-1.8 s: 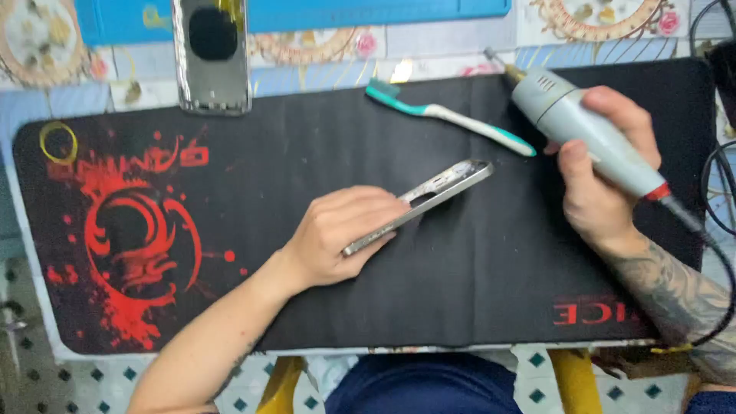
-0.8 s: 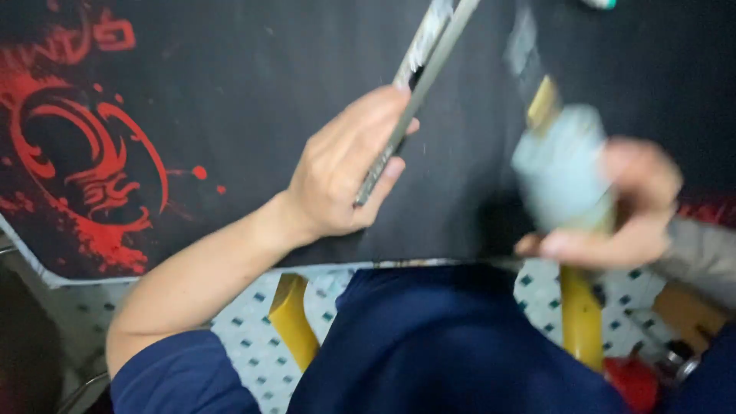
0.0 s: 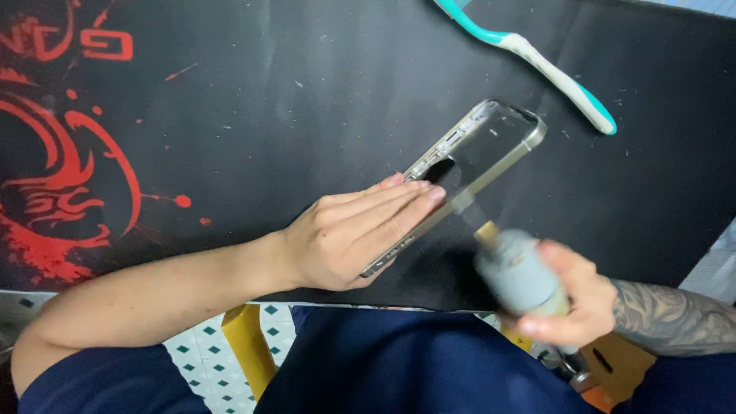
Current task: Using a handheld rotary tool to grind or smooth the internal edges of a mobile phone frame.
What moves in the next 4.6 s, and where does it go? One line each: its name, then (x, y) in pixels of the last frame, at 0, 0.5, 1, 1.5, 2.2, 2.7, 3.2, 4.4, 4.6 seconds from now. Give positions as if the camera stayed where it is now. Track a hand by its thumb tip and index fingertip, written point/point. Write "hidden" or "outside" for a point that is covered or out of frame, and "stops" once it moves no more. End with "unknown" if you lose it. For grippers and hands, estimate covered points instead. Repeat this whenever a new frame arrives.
silver metal phone frame: (452, 179) (453, 189) (451, 229) (440, 242) (458, 268) (430, 233) (422, 212) (419, 218) (419, 204)
gray corded rotary tool: (522, 278) (536, 271) (630, 317) (514, 337) outside (535, 352) (521, 309) (516, 323) (499, 326)
left hand: (394, 240)/(433, 201) (400, 237)/(433, 207) (411, 261)/(442, 252) (411, 281)/(428, 262) (425, 316)/(451, 269) (395, 273)/(415, 251) (384, 252)/(404, 226) (390, 266)/(410, 226) (388, 253)/(403, 217)
right hand: (524, 331)/(501, 271) (535, 319)/(525, 242) (552, 320)/(640, 348) (490, 374)/(519, 345) outside (519, 398)/(533, 368) (499, 343)/(524, 325) (489, 361)/(502, 345) (483, 363)/(477, 338)

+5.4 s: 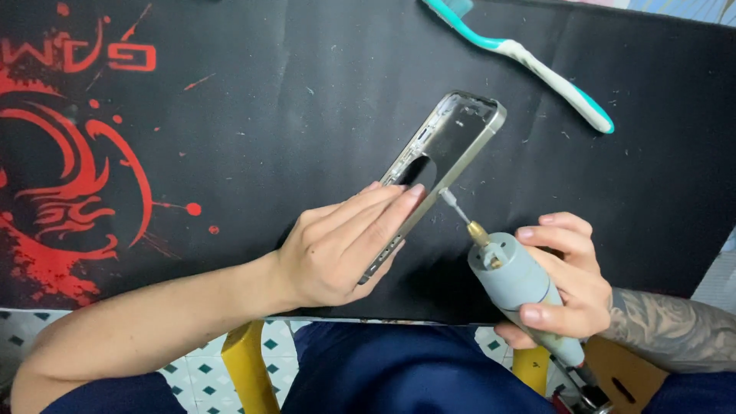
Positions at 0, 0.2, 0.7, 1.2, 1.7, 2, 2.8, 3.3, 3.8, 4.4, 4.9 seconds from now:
silver metal phone frame: (425, 179) (426, 181) (424, 175) (425, 176) (438, 193) (437, 188) (434, 183) (432, 185) (425, 177) stops
gray corded rotary tool: (522, 292) (514, 295) (511, 292) (505, 294) (568, 273) (520, 291) (526, 285) (530, 288) (539, 287) (514, 289) (528, 287)
right hand: (506, 333)/(525, 312) (494, 339)/(511, 319) (500, 330)/(516, 312) (496, 334)/(509, 315) (553, 344)/(585, 295) (525, 349)/(533, 320) (526, 336)/(539, 314) (524, 336)/(538, 313) (537, 346)/(554, 312) (505, 340)/(514, 319) (517, 331)/(533, 315)

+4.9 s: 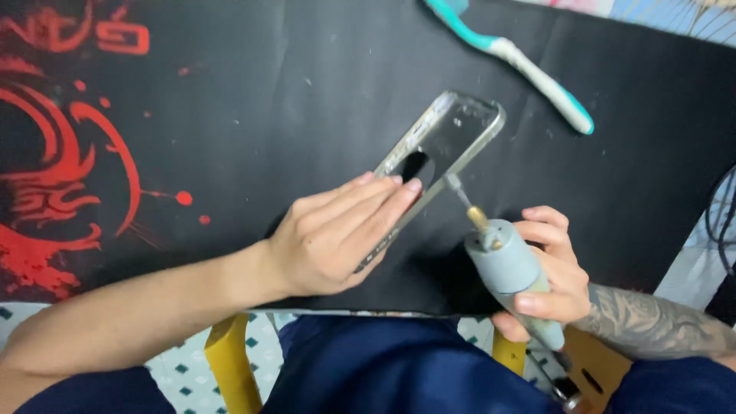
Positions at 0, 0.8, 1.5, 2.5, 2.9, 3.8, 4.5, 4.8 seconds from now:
silver metal phone frame: (423, 175) (415, 157) (438, 193) (526, 203) (522, 235) (468, 148) (480, 162) (471, 163)
gray corded rotary tool: (513, 276) (510, 279) (543, 325) (592, 268) (662, 305) (551, 292) (545, 285) (513, 287)
left hand: (383, 229)/(410, 189) (374, 218)/(404, 179) (409, 245)/(432, 206) (471, 239)/(484, 195) (481, 246)/(457, 275) (423, 183)/(453, 160) (435, 197)/(469, 169) (427, 193)/(459, 169)
right hand: (502, 317)/(517, 301) (498, 317)/(508, 303) (527, 372)/(524, 342) (539, 269)/(590, 266) (582, 314)/(679, 313) (532, 341)/(547, 314) (519, 336)/(530, 305) (494, 321)/(497, 243)

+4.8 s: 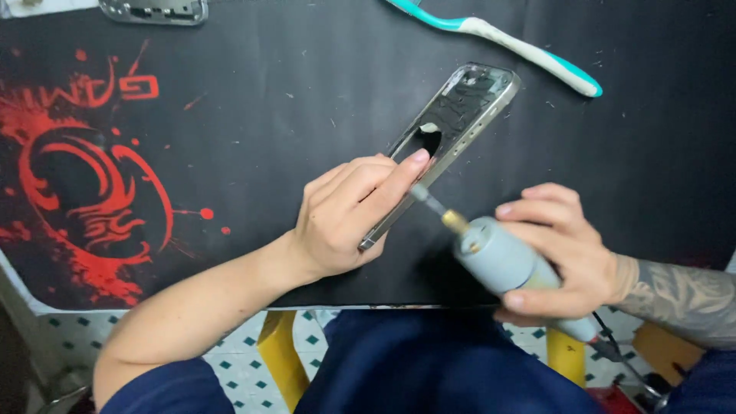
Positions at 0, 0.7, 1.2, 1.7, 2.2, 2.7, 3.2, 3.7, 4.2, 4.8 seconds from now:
silver metal phone frame: (432, 152) (418, 149) (414, 148) (418, 142) (424, 132) (419, 136) (415, 140) stops
gray corded rotary tool: (520, 274) (499, 261) (498, 263) (536, 264) (519, 275) (526, 256) (524, 255) (522, 259) stops
left hand: (394, 188)/(418, 161) (376, 182)/(395, 157) (368, 180)/(392, 158) (362, 184)/(401, 153) (368, 172)/(411, 143) (378, 176)/(404, 148) (365, 180)/(402, 151) (365, 186)/(400, 151) (357, 185)/(401, 156) (369, 200)/(400, 157)
right hand: (503, 310)/(498, 229) (485, 302)/(501, 286) (486, 306)/(498, 285) (517, 306)/(544, 288) (492, 310)/(492, 285) (508, 297)/(522, 282) (504, 294)/(518, 281) (504, 300)/(511, 287) stops

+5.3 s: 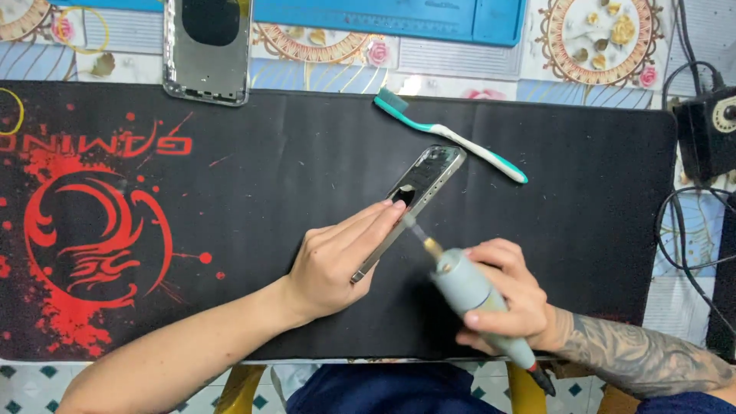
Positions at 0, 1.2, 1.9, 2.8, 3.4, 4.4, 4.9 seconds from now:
silver metal phone frame: (405, 205) (397, 203) (395, 201) (388, 192) stops
gray corded rotary tool: (481, 306) (460, 308) (451, 325) (466, 310) (458, 324) (459, 311) (455, 306)
left hand: (369, 238)/(397, 210) (356, 237)/(386, 209) (353, 236)/(384, 206) (360, 225)/(378, 197) (371, 237)/(380, 199) (356, 234)/(376, 199) (359, 228)/(379, 200)
right hand: (463, 342)/(467, 316) (453, 358)/(451, 330) (437, 362)/(434, 300) (458, 354)/(447, 293) (447, 366)/(440, 295) (453, 362)/(446, 337) (452, 359)/(447, 331)

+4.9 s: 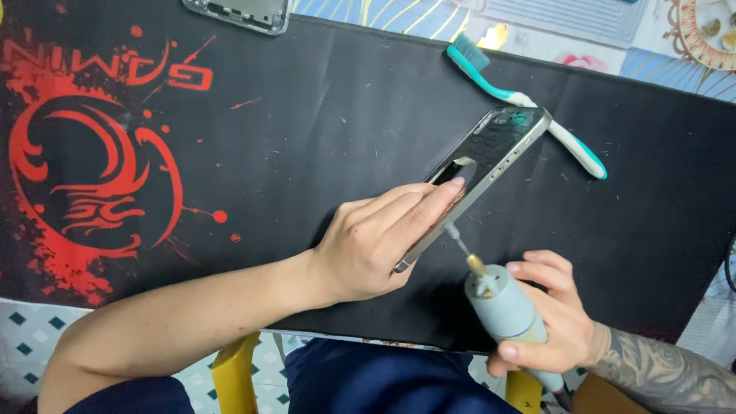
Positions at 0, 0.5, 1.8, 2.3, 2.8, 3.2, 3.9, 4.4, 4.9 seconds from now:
silver metal phone frame: (466, 181) (464, 182) (467, 184) (471, 184) (467, 183) (464, 182) (465, 178) (456, 163) (453, 166)
gray corded rotary tool: (511, 317) (507, 316) (552, 317) (540, 300) (525, 306) (516, 310) (535, 308) (529, 300) (533, 297)
left hand: (416, 216)/(454, 188) (421, 221)/(453, 188) (414, 222)/(450, 190) (426, 216)/(452, 191) (412, 220)/(448, 191) (413, 215)/(446, 188) (416, 215)/(452, 183) (422, 198)/(447, 173) (414, 199)/(444, 172)
right hand: (496, 373)/(502, 348) (490, 368)/(493, 293) (519, 353)/(575, 351) (541, 356)/(563, 326) (520, 354)/(540, 330) (515, 357)/(529, 335) (532, 351)/(551, 327) (523, 345)/(543, 324) (528, 343)/(553, 321)

